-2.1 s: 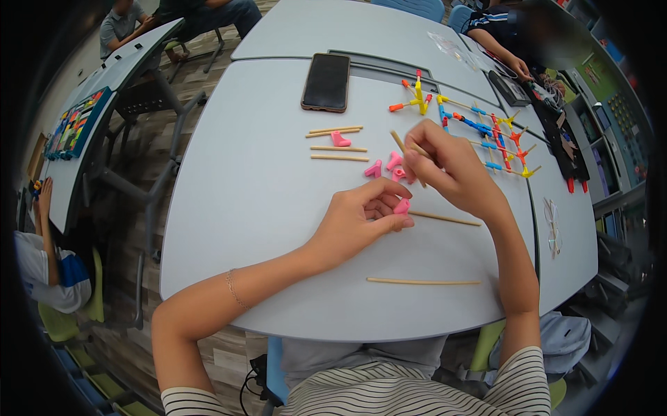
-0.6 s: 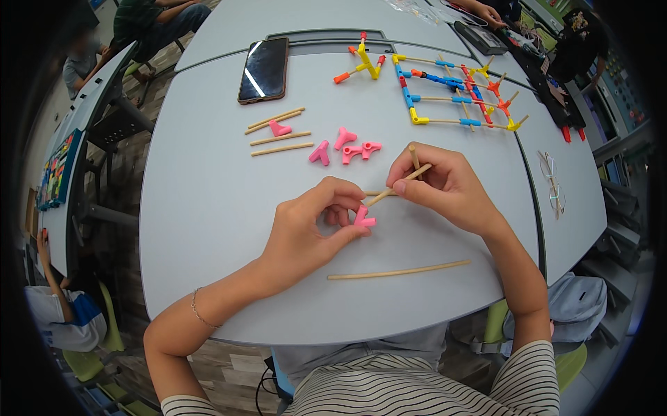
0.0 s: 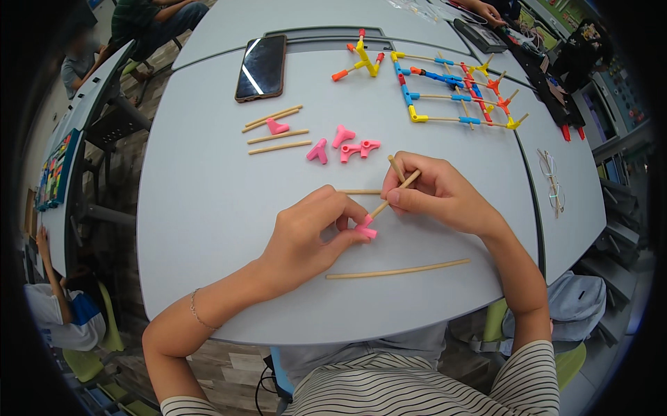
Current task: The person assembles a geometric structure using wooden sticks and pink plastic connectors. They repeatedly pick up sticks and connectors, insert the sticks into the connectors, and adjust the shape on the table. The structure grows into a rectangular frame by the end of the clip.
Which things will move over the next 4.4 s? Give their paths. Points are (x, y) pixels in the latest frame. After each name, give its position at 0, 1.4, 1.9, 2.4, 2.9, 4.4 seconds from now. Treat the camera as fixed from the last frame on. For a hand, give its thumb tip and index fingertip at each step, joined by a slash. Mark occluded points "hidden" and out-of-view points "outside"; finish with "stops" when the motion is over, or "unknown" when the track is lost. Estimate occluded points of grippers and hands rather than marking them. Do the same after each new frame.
pink three-way connector: (366, 229) (349, 204) (351, 215) (368, 230) (364, 235) (348, 239)
short wooden stick: (395, 194) (356, 159) (366, 177) (383, 186) (379, 187) (361, 189)
short wooden stick: (397, 170) (375, 202) (368, 218) (410, 232) (408, 239) (396, 238)
left hand: (363, 237)/(357, 222) (353, 210)/(353, 197) (354, 225)/(351, 211) (372, 226)/(365, 229) (369, 221)/(367, 230) (356, 206)/(357, 230)
right hand: (386, 197)/(391, 197) (387, 208)/(391, 206) (373, 227)/(386, 226) (398, 136)/(392, 141) (301, 125)/(308, 118) (356, 135)/(351, 126)

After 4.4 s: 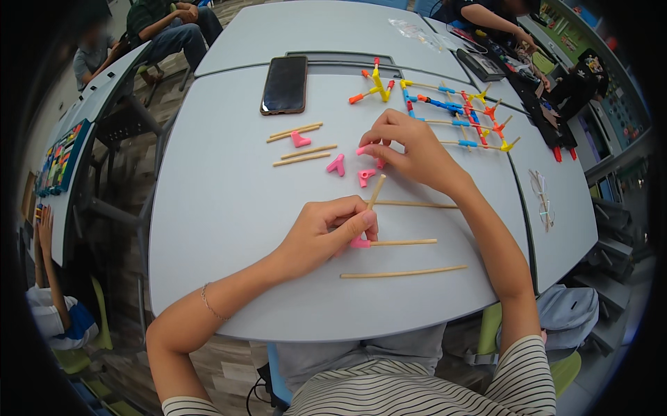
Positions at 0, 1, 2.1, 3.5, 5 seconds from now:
short wooden stick: (374, 199) (374, 218) (377, 220) (367, 210) (350, 212)
short wooden stick: (403, 242) (391, 266) (392, 261) (398, 246) (383, 229)
pink three-way connector: (366, 150) (406, 203) (401, 197) (385, 178) (353, 173)
short wooden stick: (310, 152) (310, 152) (310, 152) (310, 152) (389, 196)
left hand: (370, 213)/(368, 235) (372, 230)/(375, 235) (371, 231)/(374, 236) (369, 217)/(374, 225) (353, 204)/(355, 219)
right hand: (369, 153)/(364, 145) (402, 183)/(385, 195) (402, 192)/(394, 183) (375, 169)/(370, 160) (408, 218)/(407, 217)

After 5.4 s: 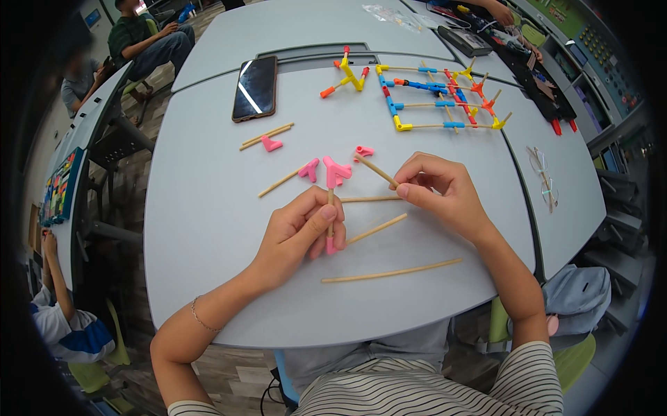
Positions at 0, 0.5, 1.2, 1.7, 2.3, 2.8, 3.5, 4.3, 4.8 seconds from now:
pink three-way connector: (331, 246) (333, 252) (317, 260) (319, 260) (315, 259) (315, 260) (316, 260) (313, 265) (312, 265)
short wooden stick: (330, 208) (330, 214) (313, 231) (311, 229) (307, 232) (306, 232) (308, 232) hidden hidden
short wooden stick: (374, 230) (365, 239) (349, 233) (352, 234) (348, 237) (350, 236) (350, 235) (343, 248) (346, 243)
pink three-way connector: (333, 172) (333, 176) (308, 186) (307, 185) (304, 185) (303, 187) (304, 186) (317, 193) (314, 192)
short wooden stick: (377, 171) (349, 205) (326, 138) (342, 151) (355, 169) (359, 174) (351, 180) (329, 181) (338, 175)
pink three-way connector: (345, 173) (345, 173) (342, 170) (359, 189) (377, 211) (381, 205) (362, 203) (349, 218) (381, 200)
left hand: (330, 204)/(335, 220) (332, 206)/(338, 206) (318, 194)/(322, 227) (314, 192)/(321, 226) (307, 193)/(317, 229) (305, 194)/(318, 229) (308, 194)/(317, 230) (321, 203)/(325, 236) (321, 199)/(322, 236)
right hand: (398, 189)/(398, 188) (377, 222)/(371, 220) (344, 173)/(343, 166) (360, 185)/(362, 191) (381, 212)/(386, 206) (379, 211)/(392, 200) (381, 212)/(375, 205) (348, 228)/(355, 213) (381, 212)/(368, 206)

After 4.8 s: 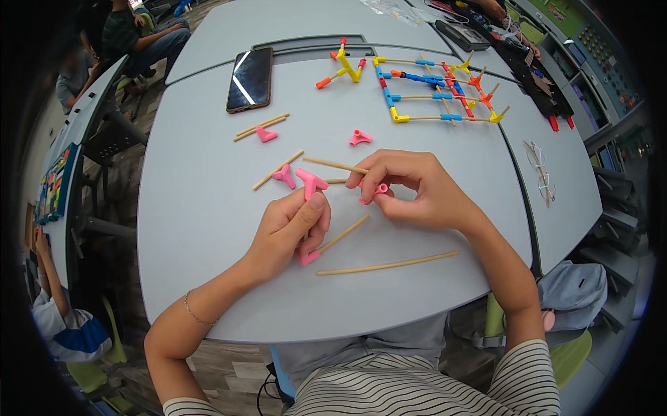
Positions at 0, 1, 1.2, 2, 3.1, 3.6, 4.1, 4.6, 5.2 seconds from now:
pink three-way connector: (308, 257) (312, 252) (311, 253) (306, 241) (294, 243) (289, 244) (294, 246) stops
short wooden stick: hidden (310, 209) (310, 208) (295, 204) hidden hidden hidden hidden hidden
short wooden stick: (343, 234) (332, 231) (333, 233) hidden (335, 225) (327, 234) stops
pink three-way connector: (311, 182) (310, 176) (310, 177) (287, 171) (289, 160) (295, 163) (300, 166) stops
short wooden stick: (336, 164) (325, 191) (323, 192) (339, 173) (348, 167) (341, 190) (342, 195) stops
pink three-way connector: (379, 190) (345, 207) (344, 210) (334, 199) (374, 199) (368, 216) (366, 217) stops
left hand: (317, 189)/(319, 227) (338, 206)/(335, 207) (333, 205)/(336, 206) (329, 207)/(320, 202) (282, 165)/(294, 210) (288, 166)/(297, 210) (296, 173)/(298, 214) stops
right hand: (379, 203)/(365, 197) (361, 210)/(361, 206) (359, 214)/(360, 208) (352, 200)/(340, 187) (387, 207)/(374, 191) (377, 222)/(374, 205) (376, 219)/(367, 208) (375, 221)/(373, 211) (370, 230)/(373, 218)

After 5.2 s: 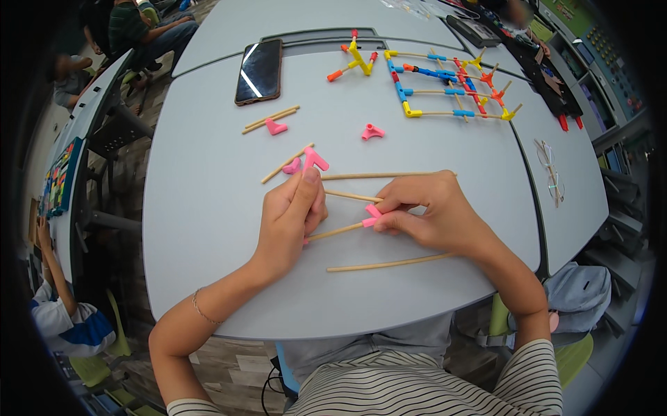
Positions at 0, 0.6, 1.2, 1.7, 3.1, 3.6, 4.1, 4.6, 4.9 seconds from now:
short wooden stick: (336, 231) (347, 236) (353, 214) (368, 201) (361, 199) (363, 203) (361, 206) (373, 214) (372, 221)
pink three-way connector: (314, 160) (328, 166) (341, 186) (363, 214) (338, 185) (339, 192) (335, 191) (353, 199) (351, 212)
short wooden stick: (353, 196) (367, 146) (366, 174) (375, 159) (376, 184) (401, 140) (439, 156) (468, 170) (437, 204)
pink three-way connector: (372, 216) (383, 224) (371, 210) (377, 195) (467, 138) (467, 138) (508, 138) (435, 175) (397, 206)
left hand: (308, 166)/(309, 210) (324, 175)/(328, 214) (341, 198)/(343, 201) (364, 227)/(357, 232) (335, 199)/(335, 222) (339, 204)/(355, 197) (337, 202)/(339, 224) (362, 231)/(357, 213) (359, 226)/(356, 215)
right hand: (381, 226)/(384, 214) (388, 181)/(368, 162) (371, 202)/(374, 195) (379, 185)/(380, 180) (381, 197)/(389, 193) (402, 165)/(403, 157) (515, 134)/(518, 135) (441, 180)/(437, 172) (406, 214)/(399, 205)

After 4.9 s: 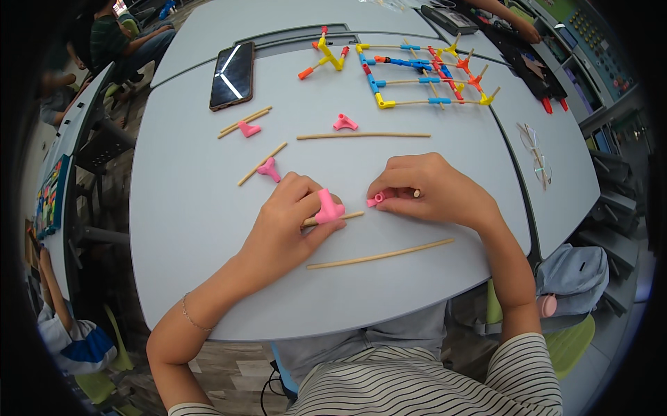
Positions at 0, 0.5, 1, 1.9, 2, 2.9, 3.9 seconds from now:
short wooden stick: (310, 222) (309, 219) (313, 212) (322, 209) (324, 209) hidden hidden
short wooden stick: (350, 215) (346, 215) (347, 213) (325, 216) (325, 216) (323, 219) hidden
pink three-way connector: (328, 208) (327, 203) (332, 195) (342, 192) (344, 191) (334, 200) (313, 224)
short wooden stick: (417, 193) (402, 210) (413, 180) (374, 198) (369, 199) (354, 208) (332, 219)
pink three-way connector: (376, 199) (362, 212) (365, 203) hidden hidden hidden hidden
left hand: (337, 221)/(333, 210) (336, 220)/(329, 215) (336, 215)/(329, 210) (344, 216)/(340, 203) (344, 216)/(342, 201) (352, 223)/(342, 191) (331, 242)/(318, 211)
right hand: (385, 206)/(378, 198) (369, 217)/(361, 208) (385, 202)/(366, 184) (349, 220)/(367, 200) (351, 220)/(364, 199) (353, 221)/(365, 211) (355, 224)/(352, 217)

